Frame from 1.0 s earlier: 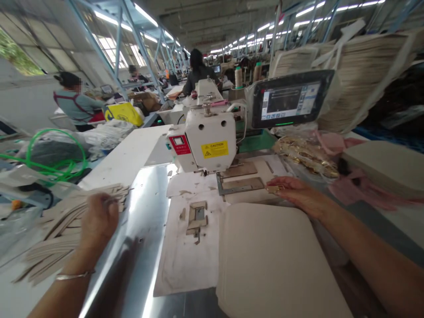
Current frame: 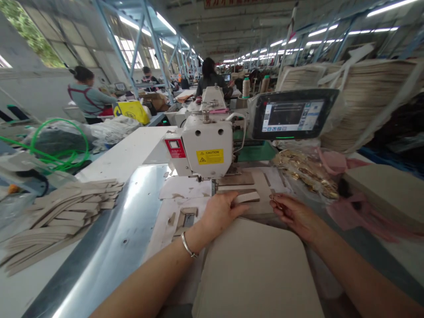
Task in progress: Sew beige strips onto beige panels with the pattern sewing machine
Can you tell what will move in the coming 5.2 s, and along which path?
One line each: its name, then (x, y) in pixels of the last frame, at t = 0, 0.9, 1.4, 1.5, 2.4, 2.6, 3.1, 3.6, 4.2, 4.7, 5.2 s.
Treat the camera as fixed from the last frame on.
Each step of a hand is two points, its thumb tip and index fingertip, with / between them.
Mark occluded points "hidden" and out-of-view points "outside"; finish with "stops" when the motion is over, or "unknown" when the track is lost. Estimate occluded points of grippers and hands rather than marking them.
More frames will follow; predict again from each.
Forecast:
beige strip: (246, 198) (252, 200) (247, 189) (245, 188) (243, 186) (248, 186) (248, 184) (249, 186) (249, 187) (240, 188) (237, 188)
small gold metal ring: (272, 198) (258, 203) (259, 188) (257, 186) (252, 185) (254, 186) (255, 182) (256, 184) stops
left hand: (246, 205)/(241, 204) (251, 205)/(249, 206) (254, 208)/(244, 188) (252, 204)/(241, 187) (247, 203)/(239, 187) (252, 203)/(247, 186) (251, 203)/(247, 185) (249, 204)/(246, 185) (248, 204)/(246, 186) (239, 204)/(235, 189) (221, 199)/(218, 193)
right hand: (271, 198)/(274, 200) (262, 207)/(254, 203) (253, 188)/(262, 192) (251, 186)/(260, 188) (249, 186)/(261, 188) (246, 187)/(262, 190) (254, 184)/(257, 184) unknown

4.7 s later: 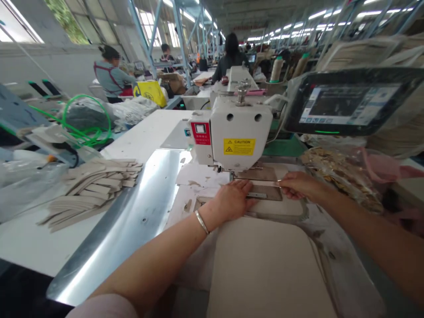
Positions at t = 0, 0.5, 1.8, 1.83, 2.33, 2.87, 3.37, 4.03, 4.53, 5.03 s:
beige strip: (260, 183) (256, 183) (226, 180) (225, 180) (233, 176) (249, 179) stops
small gold metal ring: (279, 184) (277, 184) (245, 181) (244, 181) (253, 178) (269, 180) stops
left hand: (259, 201)/(255, 184) (240, 193)/(236, 185) (209, 192)/(204, 183) (207, 192)/(203, 183) (210, 184)/(208, 179) (204, 128)/(205, 114) (211, 116)/(206, 98) (302, 105)/(325, 76) (304, 111)/(321, 76) (303, 112)/(328, 79)
right hand: (276, 184)/(281, 185) (276, 183)/(281, 184) (245, 182)/(246, 184) (243, 182)/(244, 184) (251, 179)/(253, 181) (268, 180)/(270, 182) (269, 181)/(271, 183) (269, 183)/(272, 186) (271, 181)/(275, 187) (267, 182)/(271, 186)

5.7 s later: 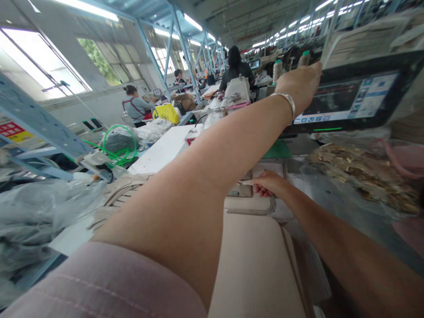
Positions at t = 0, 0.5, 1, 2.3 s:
beige strip: (244, 182) (239, 185) (242, 185) (254, 187)
small gold metal ring: (253, 182) (244, 185) (256, 185) (273, 187)
left hand: (291, 114)/(312, 76) (302, 108)/(322, 72) (295, 112)/(318, 76) (308, 97)/(314, 73)
right hand: (253, 184)/(253, 187) (244, 187)/(244, 190) (255, 188)/(256, 191) (271, 187)/(275, 192)

